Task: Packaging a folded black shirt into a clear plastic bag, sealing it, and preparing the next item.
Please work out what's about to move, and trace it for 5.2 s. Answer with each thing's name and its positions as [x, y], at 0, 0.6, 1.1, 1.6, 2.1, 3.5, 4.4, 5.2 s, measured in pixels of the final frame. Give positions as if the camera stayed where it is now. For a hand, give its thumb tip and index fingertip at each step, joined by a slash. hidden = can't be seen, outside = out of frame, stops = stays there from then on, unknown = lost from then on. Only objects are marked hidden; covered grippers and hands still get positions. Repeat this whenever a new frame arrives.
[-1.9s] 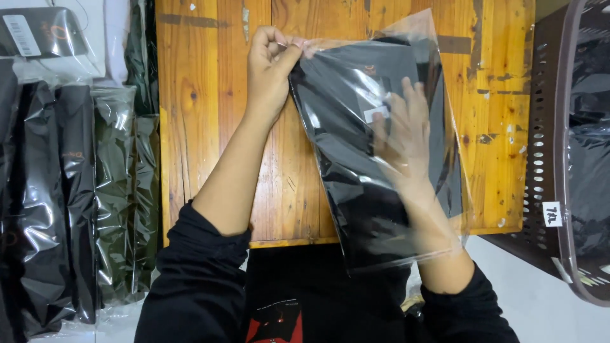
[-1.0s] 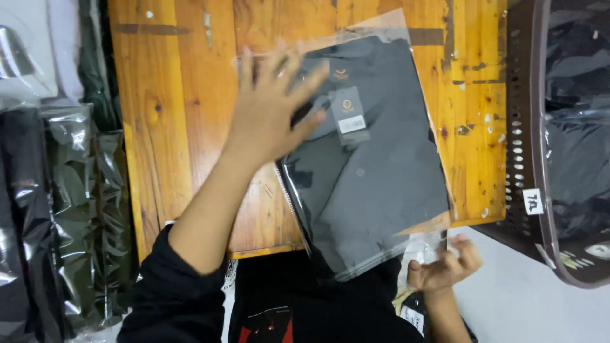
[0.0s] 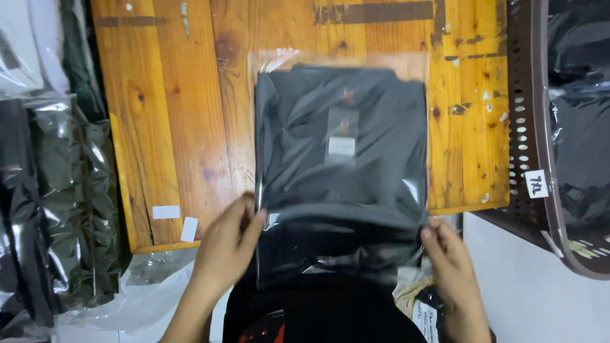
folded black shirt in clear plastic bag: [340, 173] [339, 188] [348, 70] [345, 77] [339, 127] [344, 118] [348, 96] [344, 112]
left hand: [264, 215]/[254, 225] [278, 275]/[285, 247] [289, 186]/[282, 168] [256, 174]/[252, 171] [248, 223]/[247, 223] [267, 224]/[263, 228] [270, 167]/[270, 172] [331, 194]/[326, 150]
right hand: [426, 231]/[422, 224] [409, 269]/[400, 240] [422, 179]/[420, 154] [429, 179]/[415, 191] [426, 228]/[419, 237] [433, 216]/[425, 235] [439, 176]/[428, 189] [360, 183]/[373, 145]

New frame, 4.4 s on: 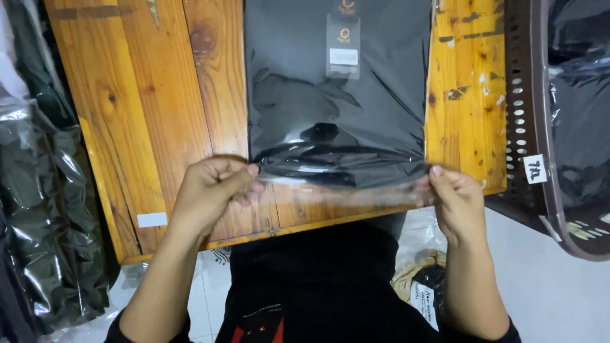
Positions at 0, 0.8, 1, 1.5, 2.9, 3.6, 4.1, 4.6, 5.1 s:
folded black shirt in clear plastic bag: [338, 86] [335, 104] [338, 104] [336, 105] [403, 162] [334, 49] [330, 50] [340, 77] [339, 88]
left hand: [259, 167]/[259, 171] [325, 192]/[318, 146] [314, 187]/[301, 138] [252, 142]/[248, 115] [355, 204]/[362, 151] [313, 169]/[312, 120] [317, 216]/[294, 152] [296, 243]/[299, 198] [294, 229]/[294, 195]
right hand: [436, 166]/[424, 180] [354, 179]/[367, 138] [366, 178]/[377, 139] [330, 176]/[339, 130] [352, 167]/[353, 153] [408, 195]/[410, 178] [388, 149]/[399, 110] [322, 225]/[320, 206] [306, 229]/[302, 214]

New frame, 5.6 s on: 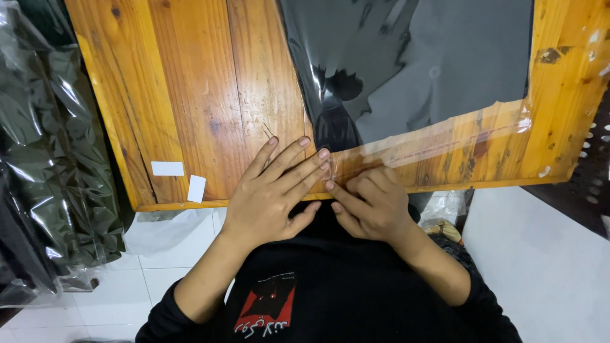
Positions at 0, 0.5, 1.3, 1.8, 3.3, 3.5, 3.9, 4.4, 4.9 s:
folded black shirt in clear plastic bag: [408, 36] [410, 42] [408, 49] [409, 50] [394, 51] [370, 61] [371, 59] [379, 58] [382, 57]
thin adhesive backing strip: [429, 152] [434, 153] [436, 157] [438, 160] hidden [599, 238] [590, 215] [576, 180] [576, 180]
left hand: [323, 199]/[334, 167] [325, 222]/[333, 191] [329, 215]/[333, 171] [324, 210]/[334, 171] [330, 199]/[319, 203] [287, 204]/[283, 202] [283, 196]/[274, 200] [267, 190]/[268, 207] [264, 179]/[272, 172]
right hand: [335, 202]/[327, 186] [339, 207]/[333, 185] [349, 213]/[349, 204] [338, 192]/[340, 189] unknown

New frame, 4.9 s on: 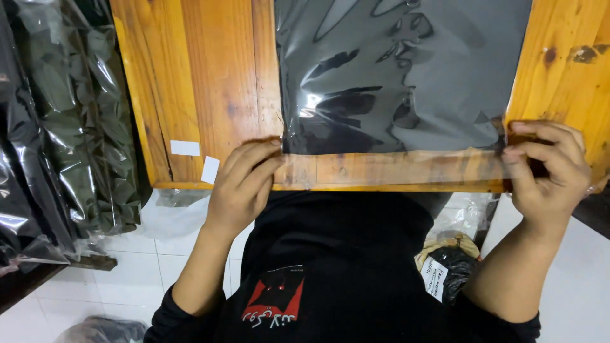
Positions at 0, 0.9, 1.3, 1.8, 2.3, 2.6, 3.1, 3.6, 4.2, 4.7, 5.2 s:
folded black shirt in clear plastic bag: [398, 50] [397, 42] [395, 40] [392, 43] [398, 44] [397, 44] [390, 45] [390, 44] [391, 43] [393, 41] [402, 31]
left hand: [273, 164]/[282, 158] [284, 151]/[286, 152] [296, 167]/[290, 158] [298, 169]/[291, 165] [292, 167]/[274, 164] [289, 157]/[276, 139] [284, 144]/[267, 134] [285, 138]/[271, 133] [281, 128]/[269, 115] [365, 129]/[368, 80] [318, 102]/[270, 38]
right hand: [507, 145]/[510, 150] [518, 142]/[520, 142] [508, 153]/[510, 155] [503, 155]/[506, 139] [504, 144]/[507, 147] [506, 138]/[507, 141] [512, 132]/[510, 134] [507, 119]/[510, 127] [560, 116]/[563, 109] [438, 98]/[464, 45] outside/[599, 61]

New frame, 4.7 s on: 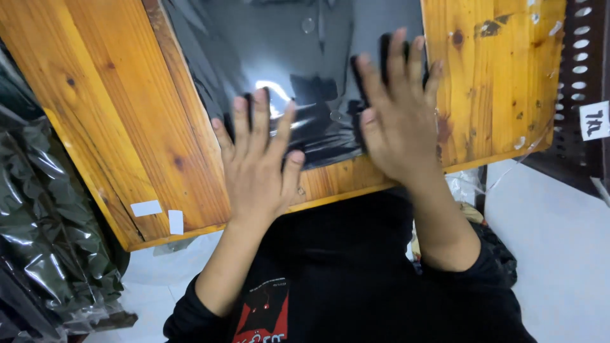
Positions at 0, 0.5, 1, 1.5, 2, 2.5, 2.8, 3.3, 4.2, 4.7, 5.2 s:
folded black shirt in clear plastic bag: [300, 65] [299, 58] [306, 57] [297, 93] [290, 131] [291, 117] [289, 117] [242, 152] [235, 116] [319, 118] [304, 133]
left hand: [302, 150]/[293, 103] [238, 144]/[182, 94] [203, 90]/[170, 67] [235, 151]/[232, 91] [297, 85]/outside [177, 96]/[127, 62] [189, 107]/[175, 91] [136, 201]/[107, 156] outside/[293, 290] [207, 63]/[176, 26] [205, 109]/[212, 96]
right hand: [360, 104]/[366, 53] [515, 97]/[477, 45] [304, 201]/[309, 146] [339, 178]/[320, 152] [430, 104]/[520, 44] [382, 129]/[396, 85] [388, 131]/[431, 85] [359, 134]/[367, 110] [253, 192]/[223, 151] [424, 182]/[435, 163] [402, 176]/[457, 139]

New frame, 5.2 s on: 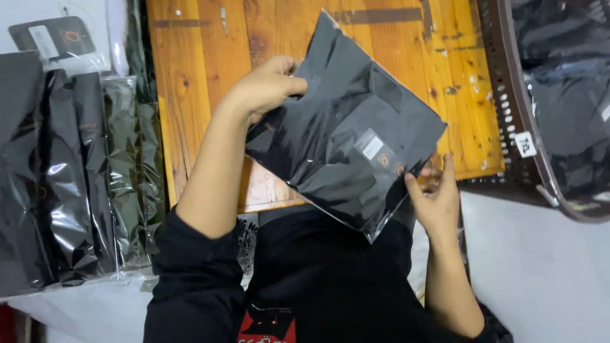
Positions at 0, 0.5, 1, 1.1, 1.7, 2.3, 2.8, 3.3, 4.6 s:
folded black shirt in clear plastic bag: [348, 129] [254, 108] outside outside outside outside hidden hidden hidden
second folded black shirt in plastic wrap: [574, 124] [574, 124] [574, 124] [574, 124] [574, 124] [574, 124] [574, 124] outside outside
left hand: [301, 91]/[307, 84] [97, 71]/[51, 99] outside outside outside outside [368, 170]/[376, 139] [596, 123]/[598, 112] outside
right hand: [410, 177]/[445, 153] [374, 142]/[386, 105] [52, 141]/[35, 106] [62, 145]/[45, 113] [35, 179]/outside [253, 166]/[242, 126] [429, 179]/[437, 158] [593, 181]/outside outside

